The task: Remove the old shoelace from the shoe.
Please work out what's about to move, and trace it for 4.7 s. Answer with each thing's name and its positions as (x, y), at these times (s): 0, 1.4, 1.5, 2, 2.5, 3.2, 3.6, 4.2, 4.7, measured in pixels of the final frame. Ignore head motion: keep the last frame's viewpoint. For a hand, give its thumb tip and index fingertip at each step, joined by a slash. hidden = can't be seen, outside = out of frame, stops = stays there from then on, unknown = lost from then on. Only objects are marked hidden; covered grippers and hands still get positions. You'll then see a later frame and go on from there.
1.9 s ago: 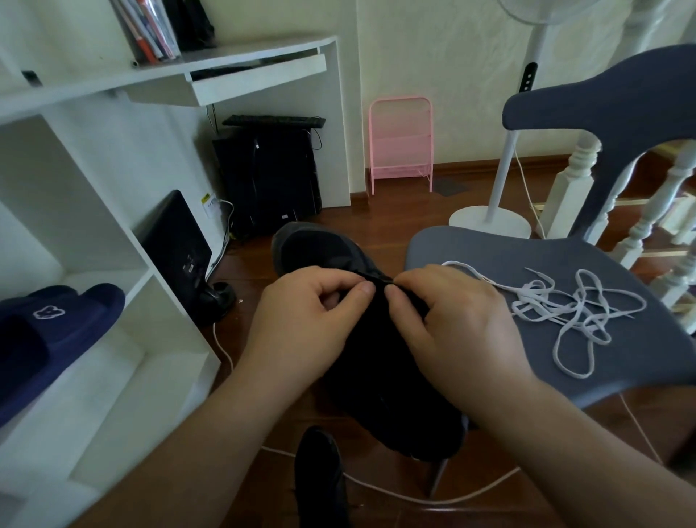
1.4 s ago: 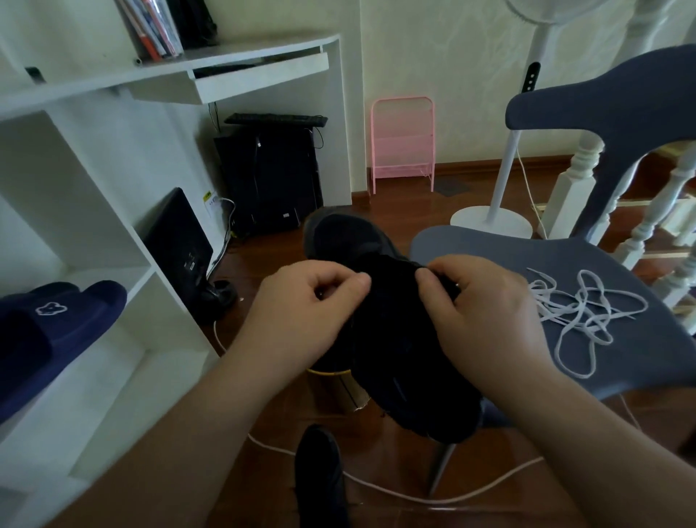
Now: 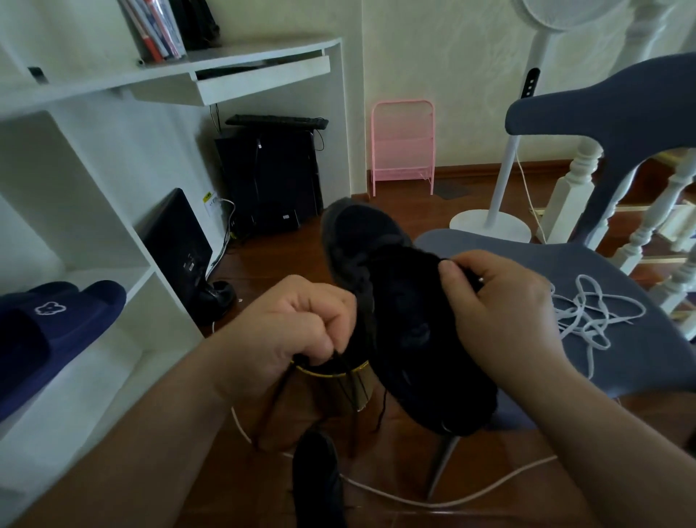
black shoe: (411, 318) (408, 345) (408, 354) (397, 348) (384, 350) (395, 338) (386, 345) (381, 351) (393, 342)
black shoelace: (346, 354) (350, 335) (356, 335) (358, 331) (382, 290) (358, 335) (382, 300) (385, 285) (340, 351)
left hand: (327, 353)/(315, 360) (338, 302)/(334, 313) (356, 287)/(350, 321) (369, 314)/(367, 331) (377, 284)/(377, 289) (353, 286)/(369, 312) (378, 305)/(376, 319) (382, 283)/(382, 292) (336, 341)/(318, 346)
right hand: (446, 262)/(441, 280) (420, 279)/(418, 289) (415, 283)/(415, 292) (415, 285)/(416, 297) (400, 289)/(405, 306) (413, 282)/(414, 294) (403, 288)/(404, 296) (401, 289)/(401, 299) (415, 282)/(414, 296)

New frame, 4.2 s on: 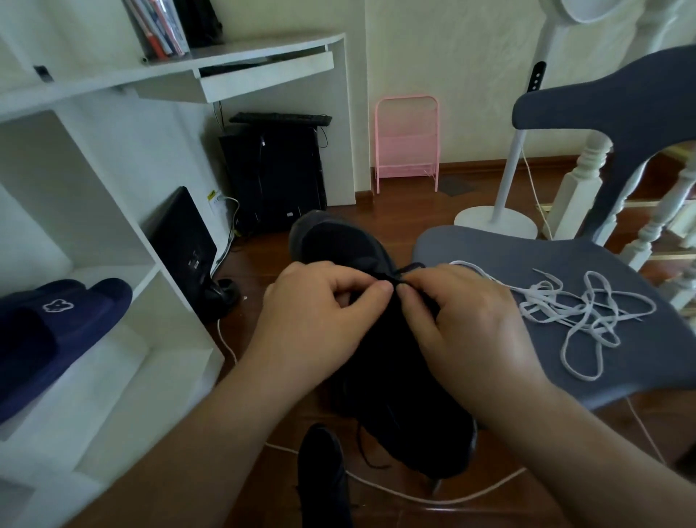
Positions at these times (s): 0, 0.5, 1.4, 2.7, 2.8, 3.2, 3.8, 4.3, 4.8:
black shoe: (387, 348) (399, 339) (408, 327) (390, 378) (381, 361) (394, 375) (375, 359) (399, 380) (396, 380)
black shoelace: (391, 282) (347, 348) (355, 325) (391, 301) (421, 287) (389, 292) (441, 305) (389, 305) (395, 294)
left hand: (389, 279)/(389, 289) (343, 337)/(325, 343) (381, 319)/(349, 311) (374, 292)/(353, 334) (354, 281)/(331, 324) (373, 293)/(349, 336) (346, 283)/(318, 326) (377, 297)/(354, 338) (372, 295)/(348, 338)
right hand: (407, 285)/(407, 296) (422, 279)/(421, 293) (440, 269)/(437, 285) (396, 297)/(409, 312) (432, 275)/(446, 293) (395, 313)/(394, 302) (475, 293)/(490, 311) (383, 312)/(388, 301) (399, 304)/(415, 318)

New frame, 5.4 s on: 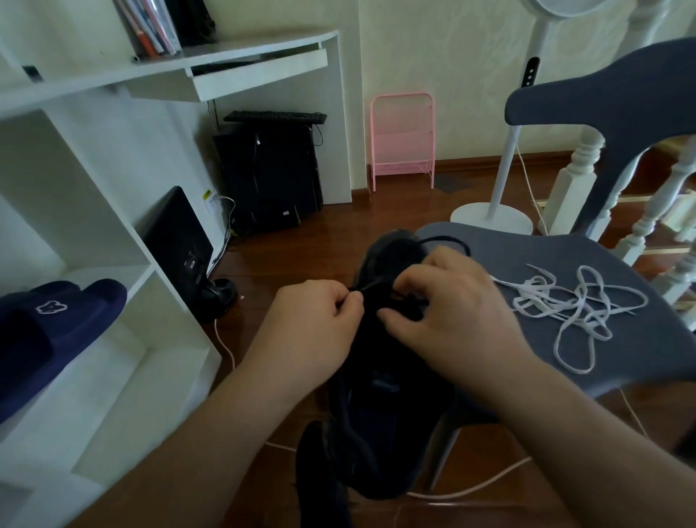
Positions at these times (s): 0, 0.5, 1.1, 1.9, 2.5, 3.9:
black shoe: (386, 368) (370, 349) (388, 368) (395, 368) (400, 366) (398, 384)
black shoelace: (400, 278) (434, 285) (409, 286) (433, 289) (446, 283) (396, 297)
left hand: (359, 288)/(337, 331) (332, 277)/(308, 319) (357, 290)/(331, 334) (360, 290)/(335, 332) (361, 287)/(340, 330) (368, 300)/(352, 340)
right hand: (379, 314)/(390, 296) (461, 283)/(483, 300) (396, 295)/(411, 291) (441, 282)/(441, 278) (452, 258)/(455, 274) (393, 298)/(404, 299)

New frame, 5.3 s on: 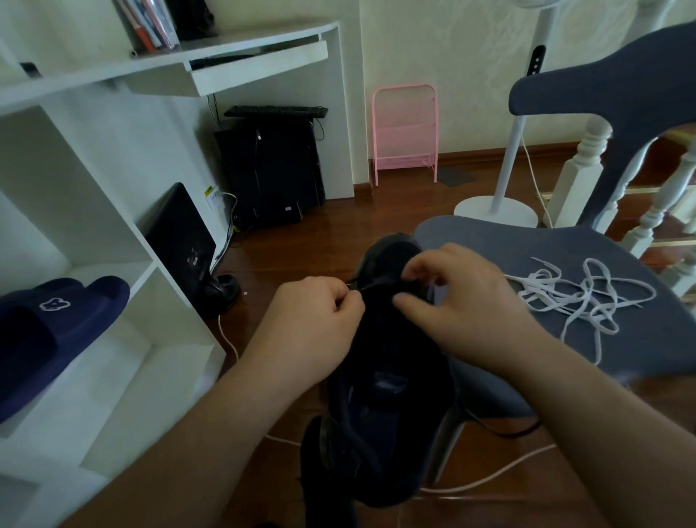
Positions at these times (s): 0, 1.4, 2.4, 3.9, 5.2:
black shoe: (389, 370) (371, 349) (364, 350) (357, 350) (362, 355)
black shoelace: (413, 286) (433, 337) (430, 329) (453, 317) (432, 336)
left hand: (357, 288)/(338, 327) (339, 274)/(316, 316) (335, 274)/(310, 315) (331, 276)/(312, 314) (338, 277)/(318, 317)
right hand: (399, 297)/(403, 284) (430, 287)/(443, 305) (403, 294)/(407, 292) (454, 273)/(454, 274) (400, 294)/(404, 292)

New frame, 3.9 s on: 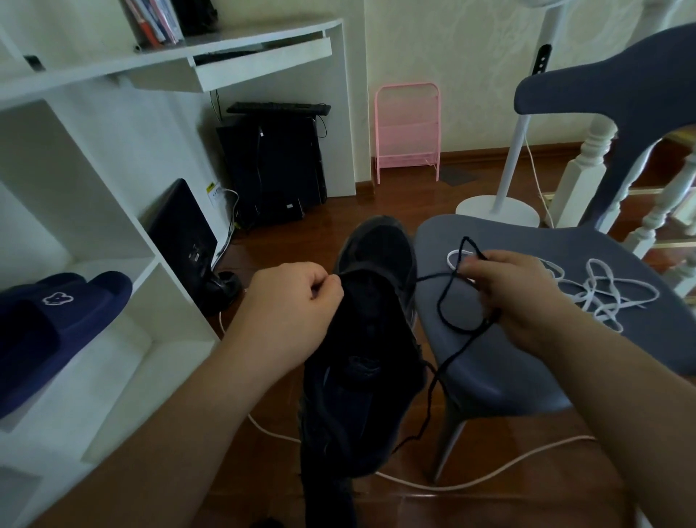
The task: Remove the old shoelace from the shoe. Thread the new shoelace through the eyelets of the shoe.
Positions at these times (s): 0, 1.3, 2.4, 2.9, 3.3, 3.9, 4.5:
black shoe: (364, 346) (368, 351) (409, 495) (388, 508) (400, 488) stops
black shoelace: (457, 316) (436, 334) (453, 308) (426, 299) (400, 269) (347, 248) (336, 291)
left hand: (336, 273)/(316, 311) (343, 274)/(323, 314) (382, 433)/(376, 451) (362, 501)/(363, 467) (410, 369)/(416, 391) (337, 218)/(338, 226) (354, 295)/(340, 295)
right hand: (458, 271)/(458, 273) (404, 292)/(408, 290) (460, 241)/(455, 250) (416, 251)/(411, 255) (430, 209)/(430, 227) (392, 286)/(370, 245) (456, 261)/(446, 256)

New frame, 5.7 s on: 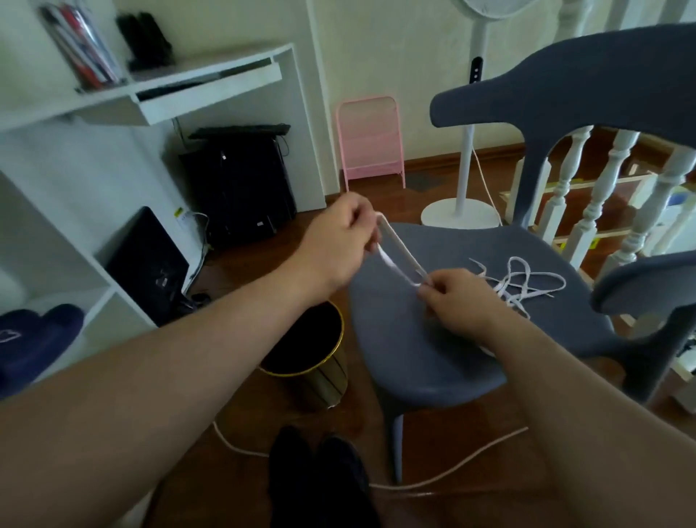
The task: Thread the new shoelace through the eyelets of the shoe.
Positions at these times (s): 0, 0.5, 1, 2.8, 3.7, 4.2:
black shoe: (348, 484) (348, 484) (348, 484) (348, 484) (347, 511) (345, 492)
white shoelace: (400, 250) (256, 211) (364, 354) (162, 334) (320, 519) (296, 476)
white shoelace: (515, 285) (498, 289) (484, 292) stops
left hand: (368, 212)/(376, 225) (52, 42)/(52, 62) (410, 257)/(411, 275) (136, 271)/(125, 289) outside (335, 474)/(333, 486)
right hand: (420, 286)/(426, 305) (464, 275)/(456, 285) (406, 273)/(388, 243) (391, 315)/(370, 319) (338, 445)/(353, 456) (323, 369)/(317, 390)

